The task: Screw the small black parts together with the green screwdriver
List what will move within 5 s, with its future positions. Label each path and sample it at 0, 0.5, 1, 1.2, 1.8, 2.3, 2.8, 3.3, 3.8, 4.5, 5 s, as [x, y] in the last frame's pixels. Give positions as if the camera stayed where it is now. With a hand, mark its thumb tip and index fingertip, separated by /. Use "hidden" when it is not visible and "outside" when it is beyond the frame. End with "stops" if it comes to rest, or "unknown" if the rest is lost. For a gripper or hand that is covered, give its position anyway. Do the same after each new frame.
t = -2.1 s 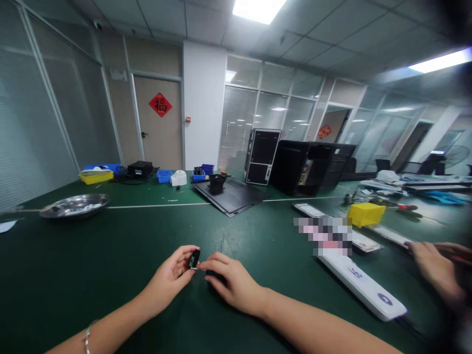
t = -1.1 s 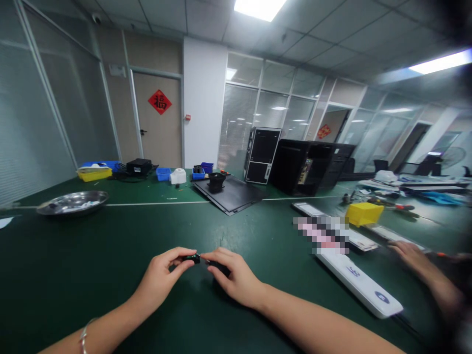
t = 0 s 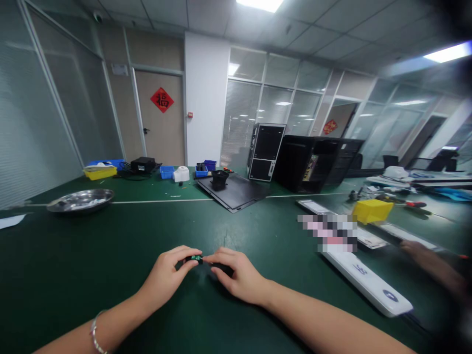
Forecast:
green-handled screwdriver: [221, 267] [220, 266] [221, 266] [222, 266] [222, 265] [223, 258] [221, 264] [221, 262] [224, 265] [218, 269] [223, 260]
small black plastic housing: [192, 259] [193, 258] [196, 259] [196, 260] [198, 260] [197, 270] [201, 277] [198, 261] [204, 269] [203, 266] [193, 256]
tiny green circuit board: [195, 258] [195, 257] [197, 257] [197, 257] [198, 257] [202, 265] [207, 273] [209, 269] [209, 269] [200, 261] [194, 256]
left hand: [197, 260]/[205, 256] [196, 259]/[203, 254] [196, 261]/[203, 254] [196, 261]/[203, 254] [198, 261]/[204, 255] [204, 271]/[210, 275] [208, 283]/[201, 272] [201, 272]/[201, 257] [209, 281]/[209, 263] [209, 269]/[213, 256] [198, 258]/[204, 246]
right hand: [214, 270]/[202, 262] [214, 270]/[202, 261] [214, 270]/[202, 262] [213, 269]/[202, 261] [213, 268]/[202, 260] [216, 261]/[207, 252] [218, 281]/[210, 262] [215, 275]/[214, 263] [216, 276]/[214, 267] [213, 275]/[210, 270] [217, 264]/[211, 250]

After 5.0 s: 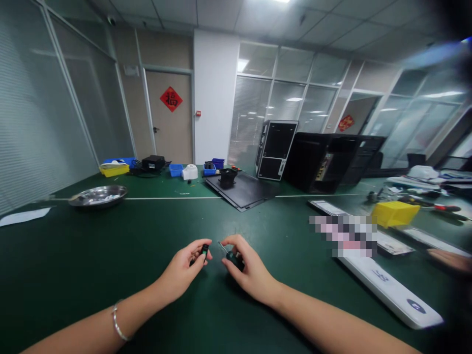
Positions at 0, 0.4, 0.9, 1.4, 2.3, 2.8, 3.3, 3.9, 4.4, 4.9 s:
green-handled screwdriver: [233, 258] [229, 260] [229, 261] [231, 265] [230, 263] [229, 261] [231, 262] [241, 247] [234, 256] [224, 267]
small black plastic housing: [203, 253] [206, 248] [203, 252] [206, 257] [208, 248] [202, 247] [206, 254] [212, 268] [210, 271] [208, 267]
tiny green circuit board: [204, 253] [205, 252] [205, 251] [207, 256] [204, 249] [203, 246] [209, 253] [213, 262] [216, 270] [215, 271]
left hand: [208, 254]/[214, 243] [206, 250]/[213, 240] [207, 255]/[213, 249] [210, 259]/[217, 256] [207, 250]/[212, 242] [206, 248]/[203, 238] [208, 255]/[212, 251] [212, 263]/[219, 265] [212, 264]/[221, 260] [206, 275]/[213, 261]
right hand: [227, 261]/[221, 247] [224, 265]/[214, 255] [224, 266]/[215, 257] [225, 269]/[216, 264] [225, 269]/[214, 260] [225, 267]/[215, 259] [225, 267]/[216, 260] [231, 248]/[228, 239] [227, 262]/[220, 253] [217, 277]/[216, 267]

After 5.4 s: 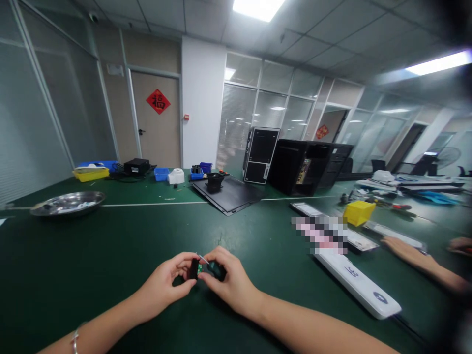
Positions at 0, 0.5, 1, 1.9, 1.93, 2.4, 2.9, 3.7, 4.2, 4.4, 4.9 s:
green-handled screwdriver: [215, 267] [213, 269] [212, 267] [209, 268] [209, 267] [212, 266] [221, 254] [212, 272] stops
small black plastic housing: [195, 268] [196, 270] [192, 272] [195, 273] [196, 272] [195, 270] [194, 266] [186, 263] [189, 267] [186, 264] [188, 270]
tiny green circuit board: [200, 267] [198, 269] [193, 272] hidden hidden hidden hidden hidden [191, 267] [188, 264] [190, 270]
left hand: [195, 282]/[203, 261] [197, 280]/[205, 259] [195, 276]/[205, 256] [193, 282]/[205, 254] [193, 282]/[205, 254] [195, 277]/[203, 265] [194, 270]/[197, 268] [191, 262]/[200, 258] [194, 273]/[200, 263] [192, 269]/[199, 262] [194, 275]/[201, 266]
right hand: [201, 276]/[200, 267] [199, 273]/[196, 265] [200, 273]/[196, 268] [201, 280]/[199, 271] [201, 280]/[199, 271] [205, 272]/[199, 265] [221, 247]/[221, 271] [204, 272]/[201, 274] [207, 270]/[201, 272] [207, 271]/[198, 274] [205, 273]/[200, 280]

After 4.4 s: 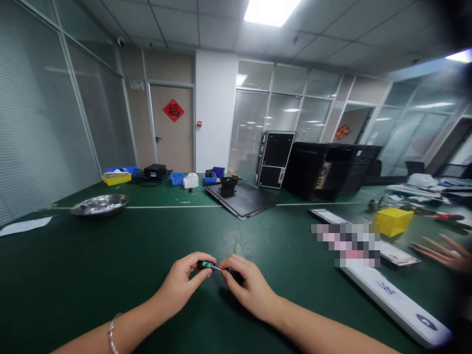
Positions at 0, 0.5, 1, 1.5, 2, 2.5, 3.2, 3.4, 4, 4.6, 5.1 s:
small black plastic housing: [205, 265] [207, 271] [206, 272] [209, 273] [209, 277] [209, 276] [205, 267] stops
tiny green circuit board: [206, 265] [209, 271] [208, 272] [210, 272] [211, 276] [210, 276] [208, 266] [204, 261] [210, 263] [210, 262] [206, 262]
left hand: [211, 270]/[217, 264] [213, 276]/[219, 267] [213, 278]/[221, 270] [215, 279]/[222, 271] [215, 281]/[223, 275] [215, 282]/[223, 274] [212, 272]/[216, 260] [211, 266]/[214, 260] [209, 260]/[219, 258] [214, 269]/[213, 255] [211, 268]/[211, 260]
right hand: [225, 273]/[217, 275] [223, 276]/[219, 282] [224, 276]/[218, 282] [223, 277]/[218, 282] [222, 280]/[219, 286] [222, 280]/[219, 286] [223, 275]/[221, 282] [223, 276]/[221, 283] [225, 274]/[222, 282] stops

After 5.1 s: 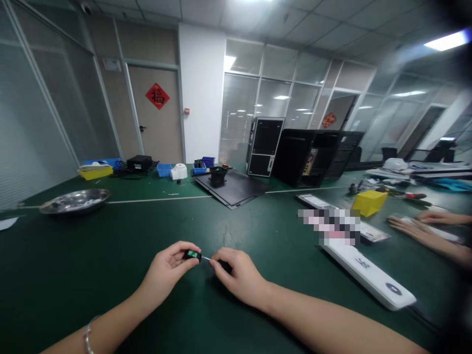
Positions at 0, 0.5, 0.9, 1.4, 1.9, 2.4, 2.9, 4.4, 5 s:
green-handled screwdriver: [222, 265] [222, 267] [223, 268] [224, 261] [224, 261] [218, 270] [222, 267] [211, 275] [220, 259]
small black plastic housing: [193, 256] [195, 261] [197, 264] [194, 262] [199, 278] [199, 278] [202, 269] [199, 262] [196, 258]
tiny green circuit board: [193, 254] [197, 260] [197, 262] [202, 268] [206, 275] [208, 276] [207, 266] [197, 263] [196, 258]
left hand: [198, 260]/[199, 252] [200, 265]/[205, 257] [202, 267]/[206, 259] [200, 260]/[204, 261] [199, 264]/[210, 268] [203, 288]/[204, 274] [206, 284]/[210, 258] [204, 271]/[210, 253] [199, 260]/[204, 250]
right hand: [213, 262]/[210, 269] [212, 265]/[210, 273] [212, 266]/[208, 274] [214, 259]/[210, 267] [214, 259]/[210, 265] [211, 283]/[209, 273] [211, 271]/[210, 265] [212, 275]/[198, 271] [212, 265]/[203, 250]

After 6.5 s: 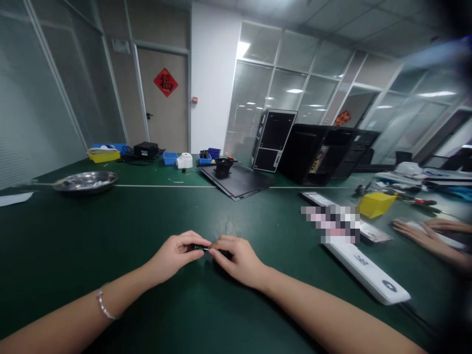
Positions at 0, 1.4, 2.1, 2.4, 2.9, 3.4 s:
left hand: [204, 253]/[212, 247] [203, 258]/[204, 249] [205, 265]/[209, 239] [168, 248]/[173, 214] outside [138, 290]/[152, 248]
right hand: [212, 251]/[209, 257] [212, 254]/[208, 257] [207, 263]/[208, 257] [208, 258]/[210, 253] stops

